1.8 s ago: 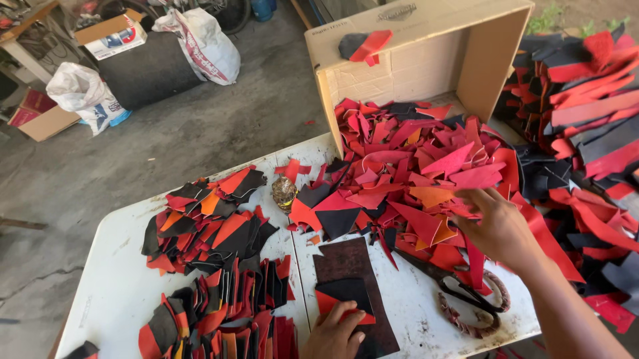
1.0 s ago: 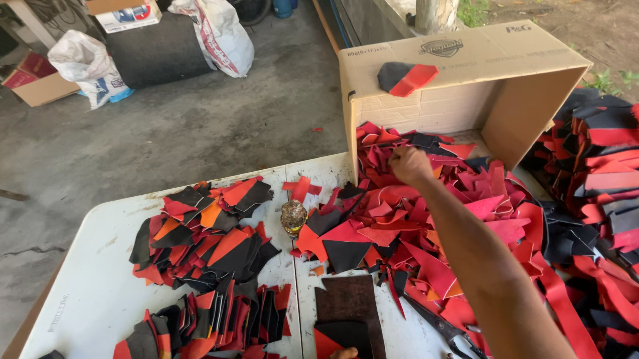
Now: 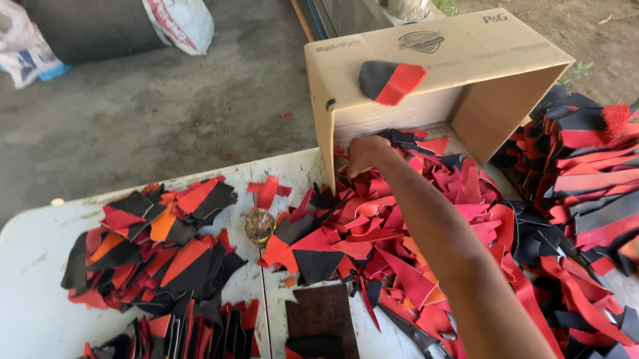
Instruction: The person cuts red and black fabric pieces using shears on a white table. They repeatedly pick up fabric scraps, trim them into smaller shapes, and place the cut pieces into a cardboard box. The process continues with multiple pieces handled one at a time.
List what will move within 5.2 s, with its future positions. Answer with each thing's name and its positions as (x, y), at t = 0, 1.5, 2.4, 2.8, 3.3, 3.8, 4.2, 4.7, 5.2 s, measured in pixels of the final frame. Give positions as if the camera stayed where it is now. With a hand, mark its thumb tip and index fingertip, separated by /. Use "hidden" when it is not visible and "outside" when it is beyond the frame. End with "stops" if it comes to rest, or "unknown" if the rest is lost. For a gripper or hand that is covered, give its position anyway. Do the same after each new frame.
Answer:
red and black patchwork piece: (315, 349) outside outside outside outside outside outside outside outside
left hand: outside/(337, 355) outside outside outside outside outside outside outside outside
right hand: (350, 179)/(355, 164) (457, 234)/(449, 205) (402, 344)/(394, 331) outside/(359, 346) outside/(371, 348) outside outside/(364, 356) outside outside

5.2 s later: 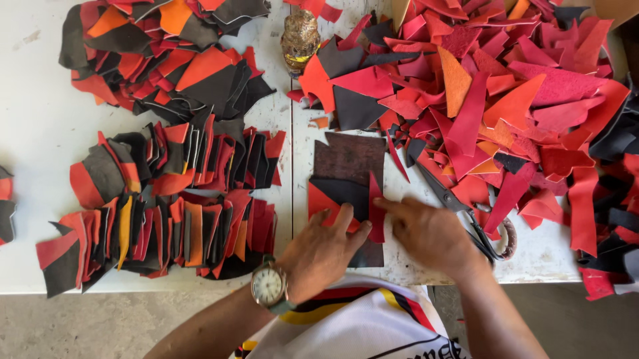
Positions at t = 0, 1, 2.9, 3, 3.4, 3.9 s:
long narrow red strip: hidden hidden outside outside outside (488, 46)
red and black patchwork piece: (337, 199) (335, 199) hidden hidden (325, 202) (333, 201)
right hand: (396, 222)/(381, 195) (379, 208)/(387, 193) outside outside outside outside

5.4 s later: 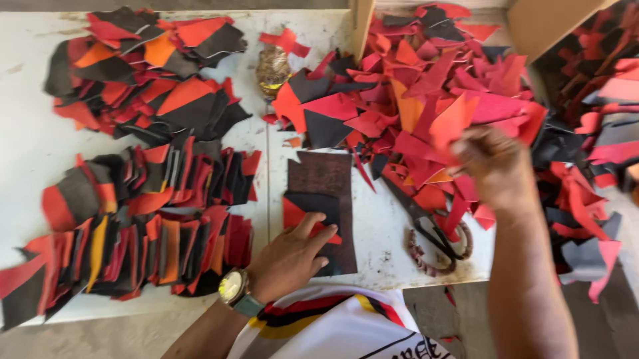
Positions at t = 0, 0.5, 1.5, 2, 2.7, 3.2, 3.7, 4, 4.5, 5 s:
large shears with wrapped handles: (419, 219) (419, 219) (424, 225) (440, 213) (406, 201) (405, 208) (423, 206) (401, 203) (405, 203) (411, 204)
orange-red tapered scrap: (451, 124) (401, 191) (353, 238) (389, 150) (411, 117) (413, 123) (386, 127) (398, 131) (407, 140) (396, 132)
red and black patchwork piece: (312, 215) (298, 219) (341, 240) stops
left hand: (326, 264)/(333, 227) (323, 264)/(332, 231) (358, 222)/(355, 223) (392, 157)/(378, 142) (413, 143)/(415, 114) (415, 149)/(419, 120) (392, 132)/(382, 120) (407, 137)/(393, 133) (417, 145)/(403, 140) (405, 144)/(395, 136)
right hand: (461, 141)/(461, 139) (403, 206)/(409, 198) (433, 254)/(449, 233) (414, 254)/(416, 236) (384, 213)/(389, 214) (384, 211)/(387, 229) (395, 216)/(393, 223) (384, 219)/(378, 217) (389, 210)/(383, 217) (396, 209)/(401, 209)

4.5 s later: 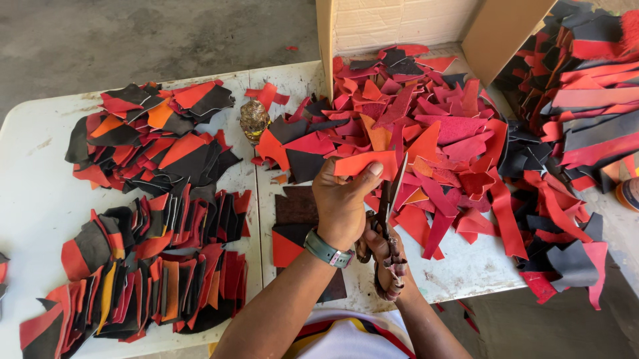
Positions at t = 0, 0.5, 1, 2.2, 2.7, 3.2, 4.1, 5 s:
orange-red tapered scrap: (366, 164) (356, 158) (358, 245) (331, 246) stops
left hand: (376, 167)/(364, 164) (365, 167)/(357, 162) (345, 226)/(353, 219) (304, 264)/(324, 243) (313, 261)/(325, 233) (318, 258)/(325, 228) (322, 259)/(326, 232) (290, 294)/(284, 276)
right hand: (367, 229)/(364, 238) (378, 229)/(385, 229) (365, 244)/(366, 233) (340, 265)/(340, 249) (339, 273)/(338, 252) (338, 274)/(337, 253) (341, 293)/(334, 271) (339, 286)/(341, 255)

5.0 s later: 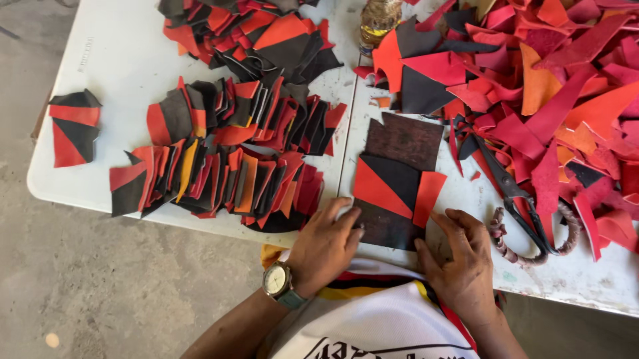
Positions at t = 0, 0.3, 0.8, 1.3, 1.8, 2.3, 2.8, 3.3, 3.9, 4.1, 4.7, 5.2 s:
orange-red tapered scrap: (428, 196) (428, 196) (499, 180) (467, 206) (426, 199) (421, 200) (420, 202) (477, 168) stops
crimson flared strip: (539, 107) (539, 107) (539, 107) (539, 107) (539, 107) (539, 107) (539, 107) (539, 107) (599, 107) (585, 115) (435, 193) (518, 178)
left hand: (365, 235)/(362, 214) (386, 246)/(390, 222) (396, 240)/(401, 211) (396, 241)/(401, 211) (394, 245)/(404, 207) (393, 247)/(410, 214) (392, 248)/(410, 220) (397, 247)/(414, 215) (395, 248)/(414, 216) (397, 249)/(415, 212) (386, 235)/(401, 196) (397, 226)/(405, 201)
right hand: (419, 245)/(436, 214) (434, 237)/(450, 204) (500, 198)/(514, 184) (480, 198)/(478, 185) (429, 188)/(429, 170) (424, 180)/(435, 174) (436, 189)/(436, 175) (550, 126)/(575, 117) (629, 98)/(627, 100) (613, 110)/(616, 109) (438, 190)/(449, 150) (526, 180)/(551, 157)

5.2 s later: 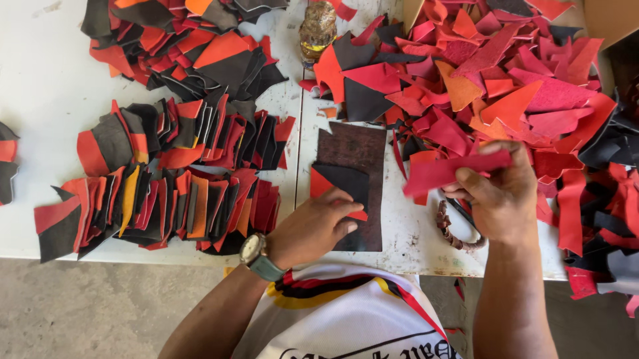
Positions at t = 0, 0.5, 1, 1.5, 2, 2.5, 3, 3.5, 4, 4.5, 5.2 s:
crimson flared strip: (454, 172) (394, 193) (377, 197) (378, 196) (376, 205) (378, 206) (377, 206) (377, 206) (417, 184) (379, 194) (378, 195)
red and black patchwork piece: (339, 189) (351, 202) (340, 185) stops
left hand: (357, 227)/(362, 203) (375, 173)/(376, 166) (346, 216)/(363, 202) (351, 218)/(362, 202) (345, 218)/(365, 201) (341, 216)/(364, 201) (340, 215)/(365, 201) (342, 215)/(366, 201) (349, 215)/(357, 197) (349, 219)/(358, 199) (343, 216)/(364, 204)
right hand: (460, 172)/(478, 151) (396, 217)/(400, 212) (385, 217)/(383, 204) (383, 214)/(396, 176) (387, 213)/(395, 181) (418, 223)/(421, 200) (397, 206)/(399, 180) (392, 204)/(395, 179) (448, 194)/(454, 189) (388, 212)/(392, 202) (387, 212)/(389, 203)

